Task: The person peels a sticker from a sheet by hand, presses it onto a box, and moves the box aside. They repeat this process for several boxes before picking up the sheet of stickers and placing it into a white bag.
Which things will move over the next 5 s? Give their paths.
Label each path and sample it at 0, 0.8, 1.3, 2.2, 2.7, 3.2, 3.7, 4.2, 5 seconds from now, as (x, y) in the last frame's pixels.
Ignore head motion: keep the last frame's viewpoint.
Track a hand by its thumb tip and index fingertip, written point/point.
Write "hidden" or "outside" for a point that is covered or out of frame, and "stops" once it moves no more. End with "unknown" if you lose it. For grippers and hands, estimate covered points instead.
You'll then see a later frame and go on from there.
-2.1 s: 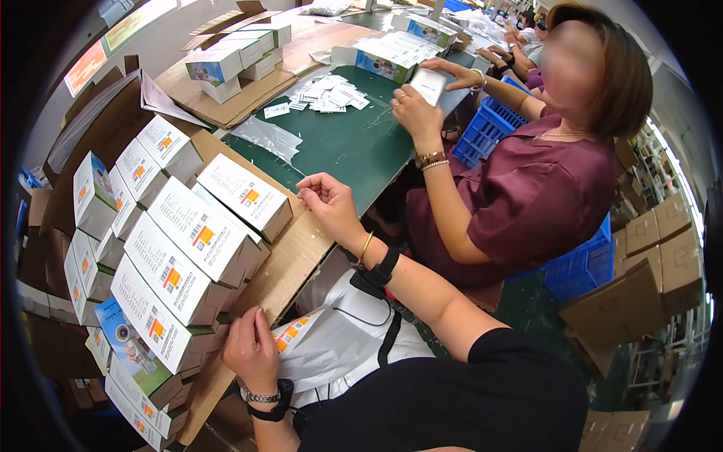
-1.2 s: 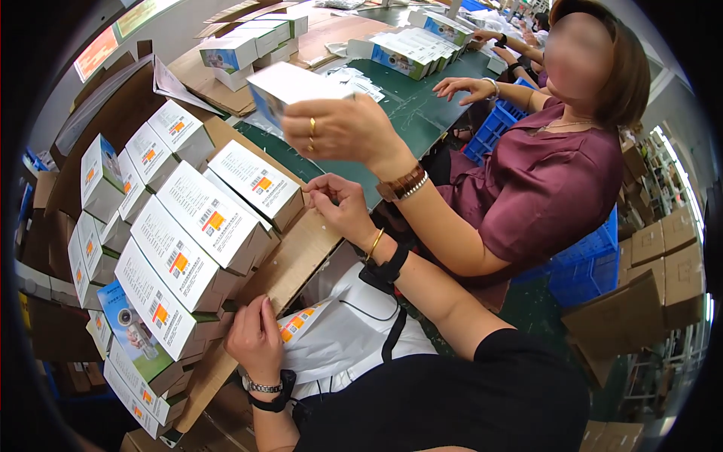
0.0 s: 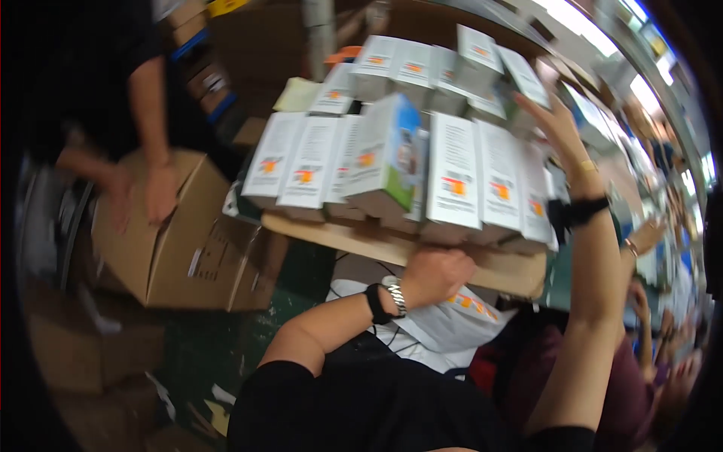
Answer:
white product box with blue-green side: (523, 81) (600, 239) (569, 253) (544, 269) (546, 266) (548, 276) (553, 280) stops
right hand: (524, 99)/(537, 91) (600, 264)/(613, 265) (563, 281)/(580, 282) (512, 292)/(545, 296) (518, 280)/(563, 271) (526, 302)/(555, 276) (532, 302)/(559, 280) (536, 301)/(563, 279) unknown

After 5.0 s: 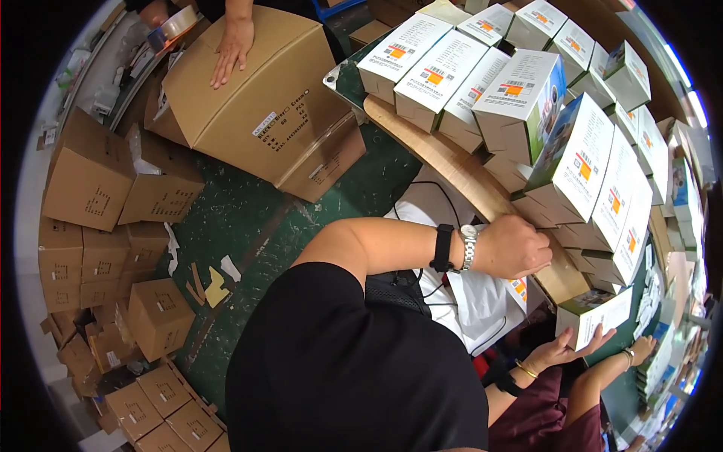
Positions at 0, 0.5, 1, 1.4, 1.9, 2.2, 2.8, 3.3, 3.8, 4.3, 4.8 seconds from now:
white product box with blue-green side: (596, 318) (596, 318) (596, 318) (596, 317) (595, 317) (594, 318) (593, 322) (590, 313) (595, 315) (592, 317) (612, 317)

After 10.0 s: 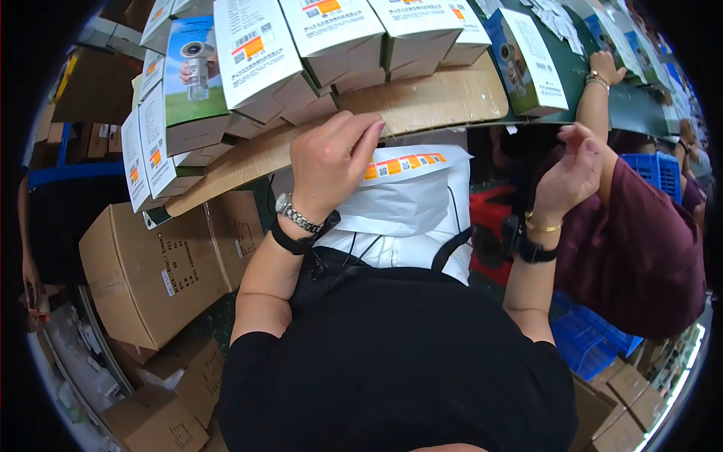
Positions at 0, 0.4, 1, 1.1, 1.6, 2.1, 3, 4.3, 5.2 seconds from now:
white product box with blue-green side: (526, 63) (526, 63) (526, 63) (526, 63) (526, 63) (525, 60) (469, 129) (466, 116) (465, 115)
white sheet of orange stickers: (398, 179) (409, 207) (443, 180) (445, 178) (451, 186) (437, 179) (430, 243) (453, 217) (453, 214)
small orange QR-code sticker: hidden hidden (423, 164) (424, 162) (426, 163) (592, 65) (566, 134) (478, 138) (469, 137)
left hand: (379, 128)/(378, 126) (402, 161)/(409, 144) (398, 169)/(398, 158) (401, 167)/(399, 159) (399, 158)/(397, 156) (402, 158)/(392, 161) (435, 222)/(452, 137) (435, 192)/(448, 148) (434, 193)/(447, 150)
right hand: (580, 134)/(567, 119) (419, 188)/(420, 167) (438, 170)/(441, 158) (437, 169)/(438, 158) (435, 180)/(435, 174) (521, 83)/(584, 69) (422, 199)/(547, 140) (475, 142)/(477, 137) (463, 141)/(472, 137)

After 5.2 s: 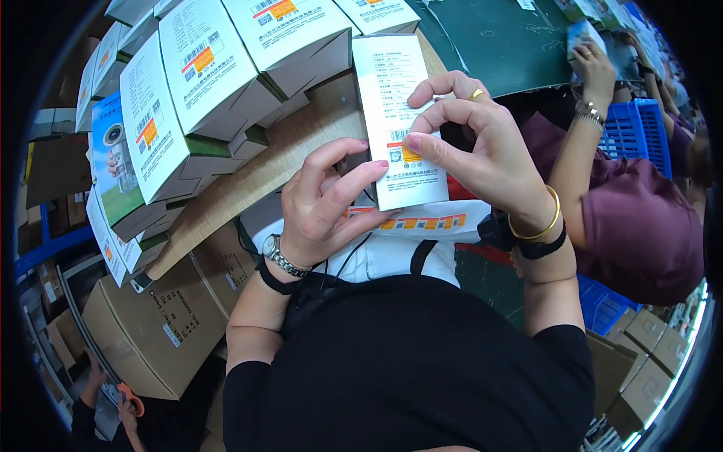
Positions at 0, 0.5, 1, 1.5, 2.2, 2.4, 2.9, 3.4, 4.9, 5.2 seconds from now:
white product box with blue-green side: (399, 121) (399, 122) (401, 119) (424, 124) outside stops
white product box with blue-green side: (585, 43) (585, 43) (585, 43) (585, 43) (585, 43) (585, 43) outside outside outside outside
white sheet of orange stickers: (418, 223) (417, 231) (419, 232) (419, 242) (398, 202) (379, 183) (398, 167) (394, 170) stops
small orange QR-code sticker: (403, 153) (404, 154) (406, 154) (459, 152) outside stops
left hand: (392, 207)/(390, 164) (392, 207)/(386, 164) (384, 208)/(380, 167) (387, 207)/(378, 161) (336, 183)/(329, 160) (319, 172)/(312, 155) (333, 173)/(327, 156) (330, 173)/(327, 159) (325, 168)/(321, 158) (323, 161)/(322, 154)
right hand: (408, 147)/(418, 138) (395, 155)/(408, 132) (403, 133)/(428, 73) (475, 161)/(461, 128) outside (518, 27)/(540, 23) (486, 42)/(523, 29) (482, 41)/(517, 28) (472, 41)/(515, 18) (472, 39)/(512, 20)

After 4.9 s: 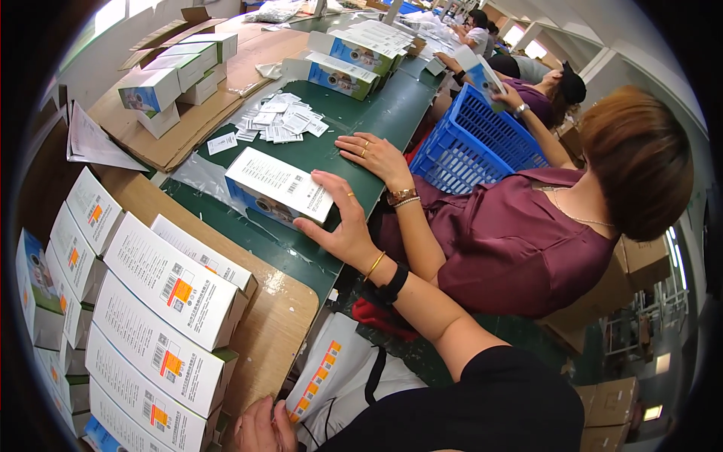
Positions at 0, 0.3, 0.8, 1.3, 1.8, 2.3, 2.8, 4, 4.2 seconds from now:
white product box with blue-green side: (279, 190) (281, 189) (275, 189) (272, 186) (287, 242) (273, 285) (290, 310) stops
white sheet of orange stickers: (319, 375) (318, 375) (314, 376) (309, 373) (306, 379) (315, 394) (340, 404) (354, 375) (354, 373)
left hand: (275, 404)/(267, 400) (270, 400)/(266, 397) (258, 391)/(258, 392) (245, 384)/(245, 385) (240, 389)/(241, 388) (259, 399)/(259, 398) (284, 411)/(283, 408) (304, 391)/(298, 389) (303, 392)/(296, 389)
right hand: (298, 223)/(316, 172) (297, 221)/(315, 173) (288, 218)/(308, 173) (283, 216)/(301, 169) (300, 286)/(322, 229) (290, 348)/(285, 309) (337, 362)/(341, 324) (337, 372)/(332, 372) (337, 371)/(334, 373)

